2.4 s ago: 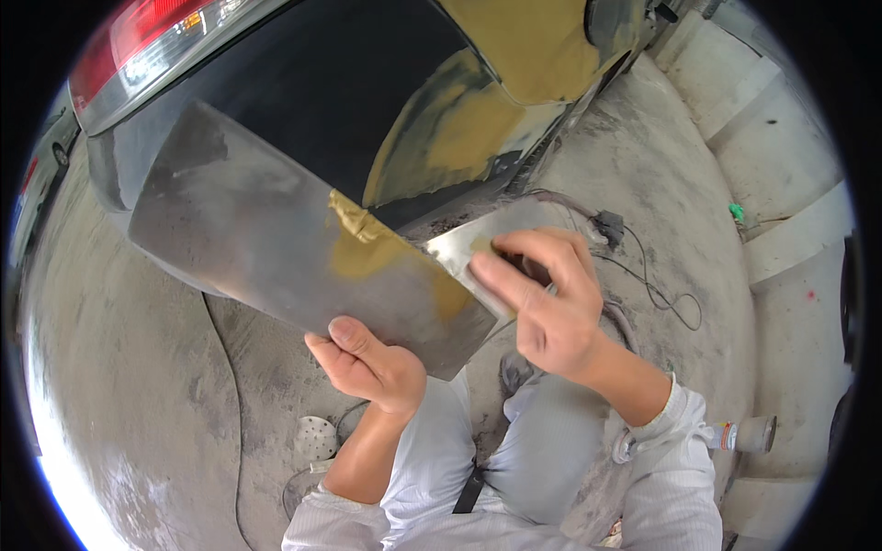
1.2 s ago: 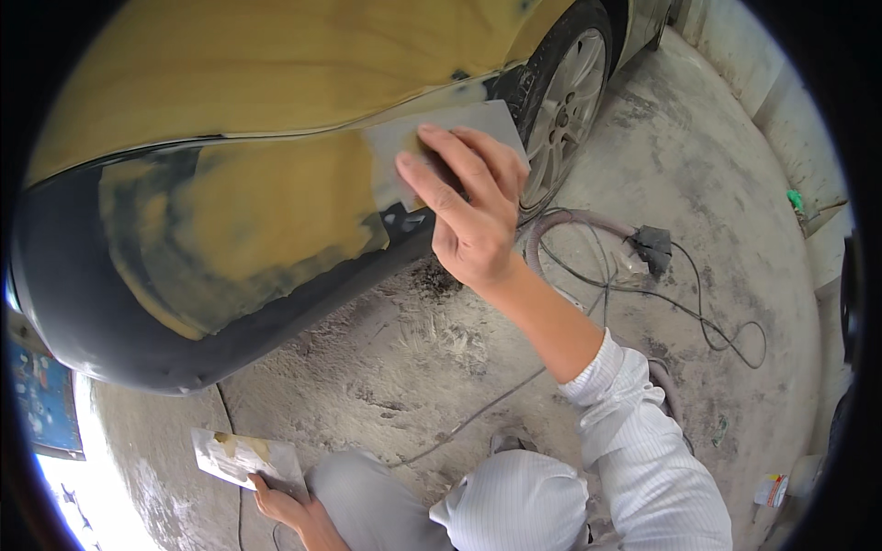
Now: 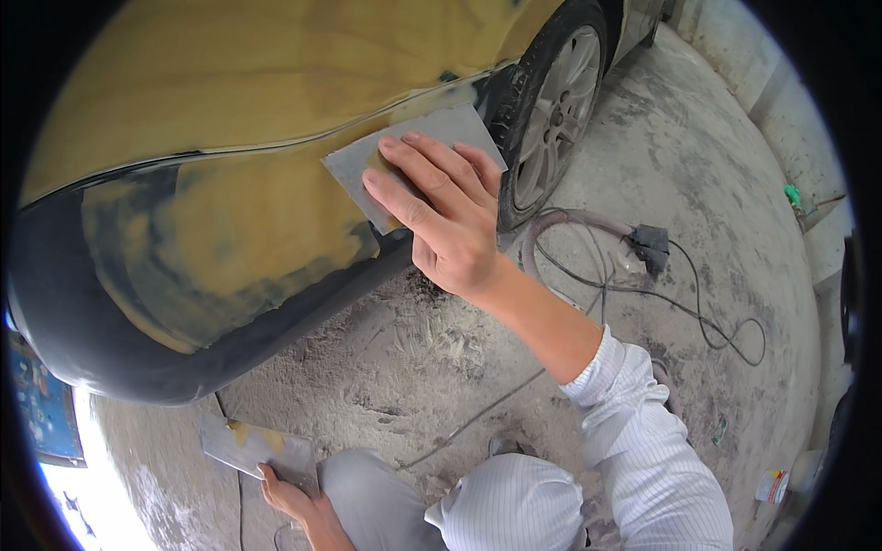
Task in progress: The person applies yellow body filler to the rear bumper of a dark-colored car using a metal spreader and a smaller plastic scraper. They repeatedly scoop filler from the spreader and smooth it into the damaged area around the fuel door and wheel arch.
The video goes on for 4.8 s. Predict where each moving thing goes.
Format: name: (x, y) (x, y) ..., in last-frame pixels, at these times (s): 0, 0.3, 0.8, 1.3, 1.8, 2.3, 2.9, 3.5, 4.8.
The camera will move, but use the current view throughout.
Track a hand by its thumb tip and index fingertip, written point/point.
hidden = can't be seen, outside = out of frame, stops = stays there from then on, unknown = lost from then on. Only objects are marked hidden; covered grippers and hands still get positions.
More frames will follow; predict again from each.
large metal spreader with yellow filler: (259, 453) (261, 450) (262, 447) (260, 448) (263, 445) (260, 444) (258, 444) (224, 467) (199, 439)
small gray scraper: (411, 165) (403, 166) (407, 232) (451, 207) (431, 160) (427, 238) (474, 137) (444, 203) (391, 165)
left hand: (255, 464)/(266, 454) (257, 461)/(268, 451) (257, 458)/(267, 447) (257, 460)/(267, 448) (260, 455)/(271, 444) (256, 454)/(266, 444) (256, 454)/(269, 446) (241, 483)/(239, 469) (230, 469)/(231, 446)
right hand: (389, 198)/(369, 178) (378, 197)/(359, 181) (398, 262)/(371, 253) (441, 236)/(410, 220) (420, 181)/(388, 168) (419, 262)/(393, 254) (460, 159)/(437, 144) (433, 230)/(409, 222) (388, 187)/(352, 169)

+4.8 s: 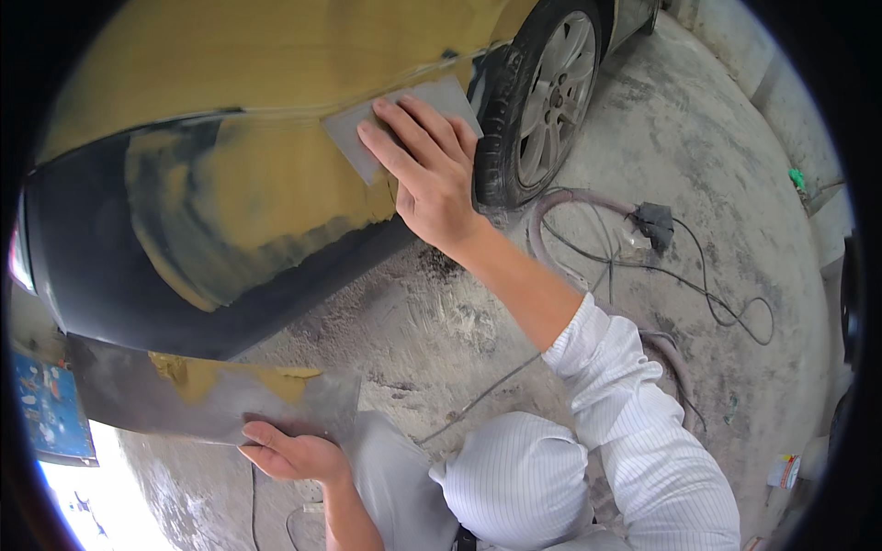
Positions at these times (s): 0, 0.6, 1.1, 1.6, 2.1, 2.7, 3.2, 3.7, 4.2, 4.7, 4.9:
large metal spreader with yellow filler: (214, 399) (219, 398) (228, 411) (231, 406) (224, 407) (203, 367) (149, 421) (153, 435) (178, 447) (193, 439) (200, 442)
small gray scraper: (401, 131) (422, 203) (472, 144) (446, 140) (447, 197) (454, 243) (461, 126) (360, 189) (413, 183) (386, 236) (385, 256)
left hand: (243, 428)/(245, 409) (251, 425)/(249, 407) (264, 440)/(261, 420) (271, 434)/(266, 414) (271, 433)/(266, 414) (239, 394)/(252, 383) (188, 448)/(206, 441) (171, 455)/(190, 453) (186, 457)/(203, 456) (199, 452)/(216, 451) (208, 456)/(222, 452)
right hand: (399, 151)/(367, 134) (416, 230)/(392, 221) (472, 164)/(448, 143) (441, 157)/(412, 145) (440, 220)/(417, 213) (464, 261)/(452, 238) (443, 159)/(460, 131) (374, 212)/(384, 173) (416, 203)/(422, 171) (381, 255)/(367, 227) (402, 262)/(382, 235)

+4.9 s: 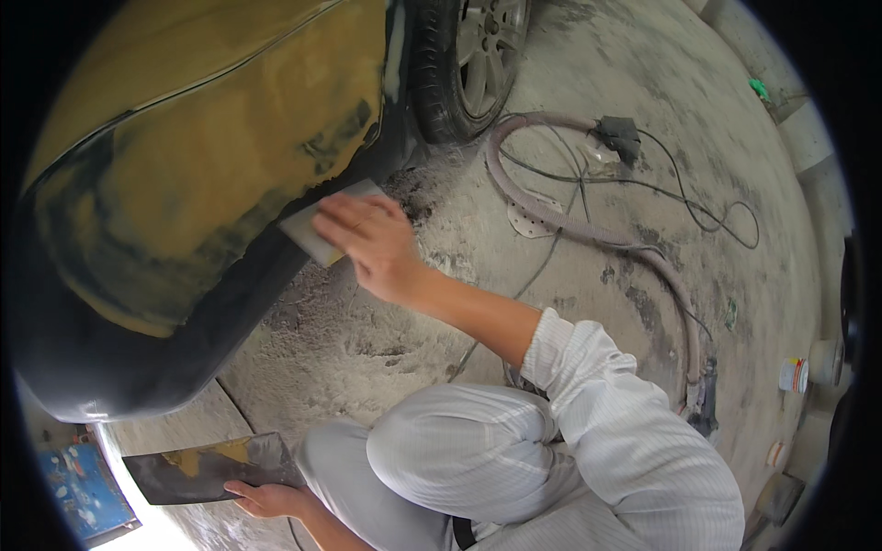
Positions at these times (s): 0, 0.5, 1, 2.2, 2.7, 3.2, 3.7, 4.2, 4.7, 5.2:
large metal spreader with yellow filler: (211, 471) (219, 475) (223, 464) (228, 469) (234, 473) (237, 477) (220, 416) (215, 428) (222, 431) (222, 422)
small gray scraper: (335, 220) (368, 158) (369, 182) (380, 145) (379, 151) (351, 192) (334, 379) (427, 38) (396, 17) (409, 14)
left hand: (222, 483)/(235, 473) (235, 484)/(240, 476) (234, 475)/(240, 466) (242, 480)/(250, 470) (247, 483)/(250, 477) (246, 487)/(253, 482) (267, 446)/(268, 418) (258, 448)/(244, 424) (264, 450)/(252, 430) (269, 443)/(254, 421)
right hand: (356, 223)/(325, 198) (371, 174)/(347, 150) (376, 194)/(349, 175) (401, 168)/(378, 133) (396, 168)/(370, 138) (360, 214)/(333, 183) (361, 372)/(322, 361) (456, 71)/(435, 47) (388, 48)/(362, 28) (397, 44)/(374, 21)

